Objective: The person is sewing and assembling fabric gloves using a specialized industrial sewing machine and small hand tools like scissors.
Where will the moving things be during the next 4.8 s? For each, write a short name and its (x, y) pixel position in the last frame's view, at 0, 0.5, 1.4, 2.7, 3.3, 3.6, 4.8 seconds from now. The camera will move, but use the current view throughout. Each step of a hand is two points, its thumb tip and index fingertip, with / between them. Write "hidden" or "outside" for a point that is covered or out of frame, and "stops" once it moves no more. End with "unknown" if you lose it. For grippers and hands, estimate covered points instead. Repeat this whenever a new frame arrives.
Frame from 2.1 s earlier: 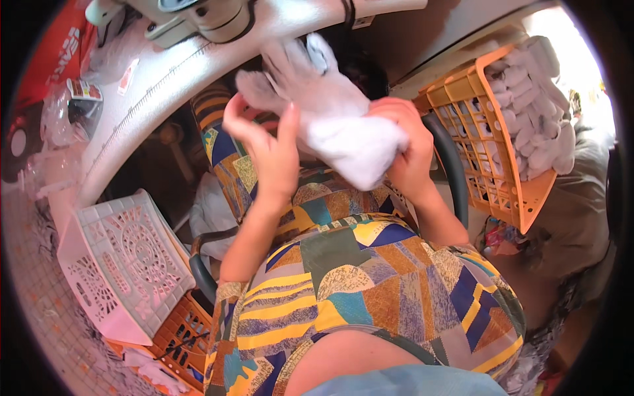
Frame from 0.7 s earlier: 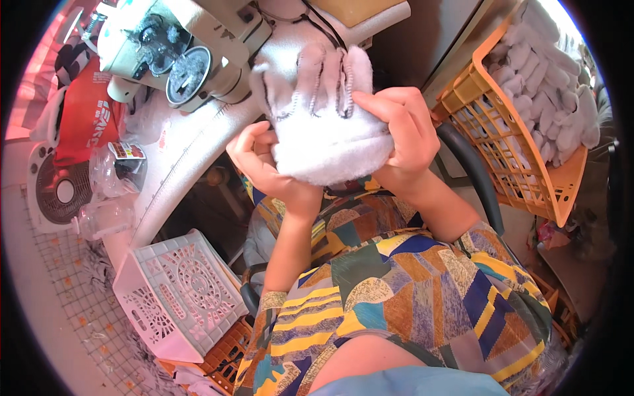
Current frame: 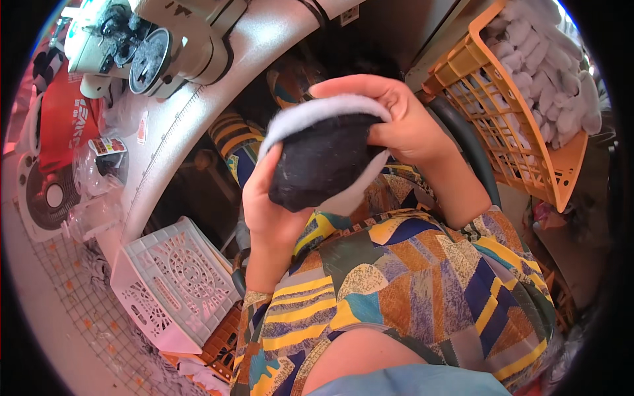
white fleece glove with black lining: (322, 153) (327, 151) (345, 135) (335, 145) (315, 141) (318, 145) (320, 149)
left hand: (252, 159)/(301, 120) (258, 154)/(290, 117) (346, 161)/(341, 172) (329, 151)/(325, 130) (295, 117)/(283, 100) (304, 128)/(290, 110) (303, 130)/(284, 109)
right hand: (351, 139)/(317, 92) (372, 110)/(329, 89) (323, 80)/(328, 50) (332, 131)/(319, 109) (321, 169)/(290, 105) (338, 174)/(288, 108) (321, 158)/(295, 84)

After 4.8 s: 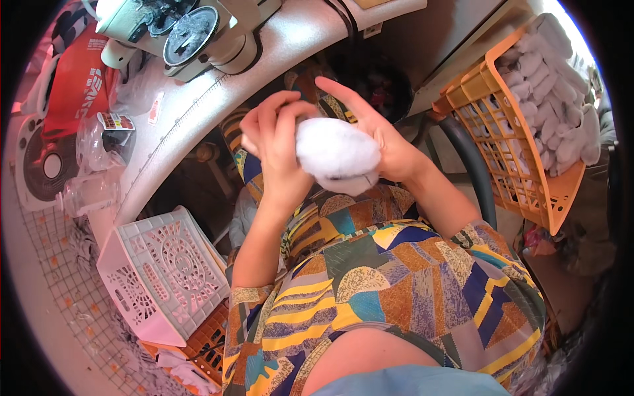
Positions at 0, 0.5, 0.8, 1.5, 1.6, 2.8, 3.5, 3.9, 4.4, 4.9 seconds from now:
white fleece glove with black lining: (337, 153) (346, 141) (350, 144) (337, 144) (337, 143) (322, 87) (339, 119) (356, 108) (383, 97) (387, 84)
left hand: (320, 134)/(307, 110) (324, 148)/(320, 139) (335, 148)/(331, 131) (320, 137)/(306, 115) (325, 134)/(314, 113) (362, 134)/(361, 119) (301, 134)/(301, 114) (325, 88)/(318, 79) (333, 98)/(320, 75) (326, 99)/(307, 71)
right hand: (341, 161)/(319, 88) (342, 130)/(335, 76) (338, 141)/(334, 103) (332, 141)/(328, 80) (344, 148)/(317, 81) (333, 125)/(331, 86) (325, 124)/(314, 75) (349, 103)/(357, 20) (346, 132)/(403, 14) (361, 90)/(381, 18)

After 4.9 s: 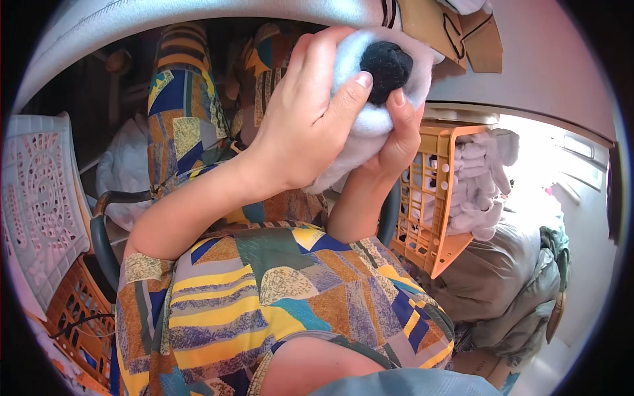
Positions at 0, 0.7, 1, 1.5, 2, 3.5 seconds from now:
white fleece glove with black lining: (376, 99) (357, 109) (343, 84) (356, 90) (376, 101) (249, 99)
left hand: (359, 80)/(349, 40) (336, 71)/(337, 52) (349, 139)/(366, 124) (382, 167)/(394, 157) (361, 181)/(366, 179) outside
right hand: (391, 97)/(421, 54) (381, 102)/(413, 47) (343, 65)/(388, 48) (337, 124)/(353, 87) (439, 79)/(420, 41) (305, 137)/(286, 137)

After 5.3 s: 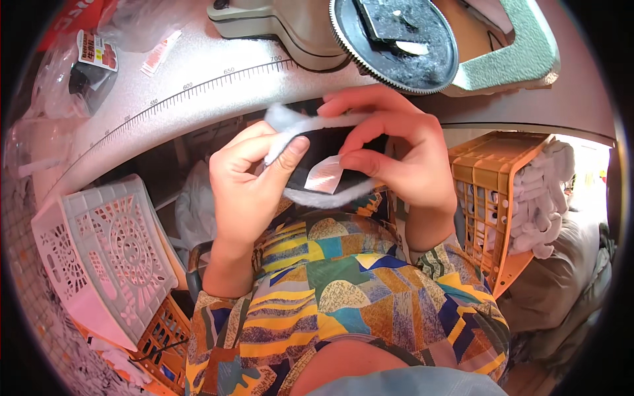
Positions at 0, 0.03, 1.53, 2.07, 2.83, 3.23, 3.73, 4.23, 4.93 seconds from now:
white fleece glove with black lining: (322, 153) (327, 158) (269, 79) (293, 46) (379, 73) (329, 149) (571, 269) (492, 233) hidden
small white printed label: (324, 175) (324, 174) (296, 36) hidden hidden hidden hidden hidden hidden
left hand: (305, 146)/(300, 146) (307, 145)/(301, 147) (270, 21)/(253, 22) (280, 15)/(283, 7) (271, 27)/(282, 15) (283, 85)/(266, 55) (334, 135)/(334, 127) (304, 131)/(297, 134) (311, 135)/(303, 141)
right hand: (347, 157)/(350, 148) (345, 159)/(349, 150) (400, 11)/(391, 4) outside (385, 12)/(367, 2) (347, 109)/(352, 99) (588, 292)/(581, 281) (488, 228)/(477, 232) (538, 84)/(530, 83)

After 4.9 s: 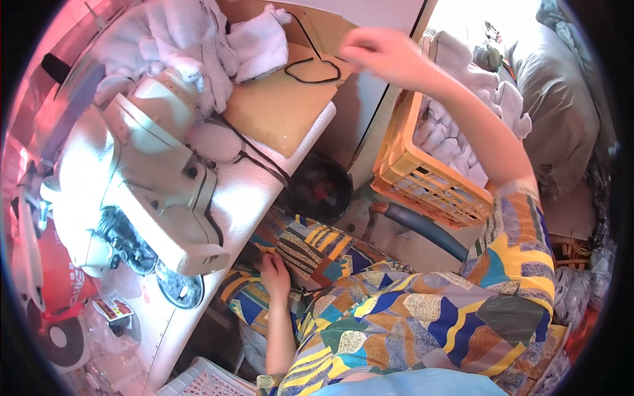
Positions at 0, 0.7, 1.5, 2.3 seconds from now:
white fleece glove: (258, 45) (307, 62) (266, 189) (302, 188)
left hand: (276, 254)/(277, 260) (290, 255)/(276, 249) (310, 234)/(303, 230) (312, 212)/(283, 209)
right hand: (347, 53)/(347, 57) (355, 62)/(332, 59) (316, 205)/(306, 183) (327, 205)/(331, 183)

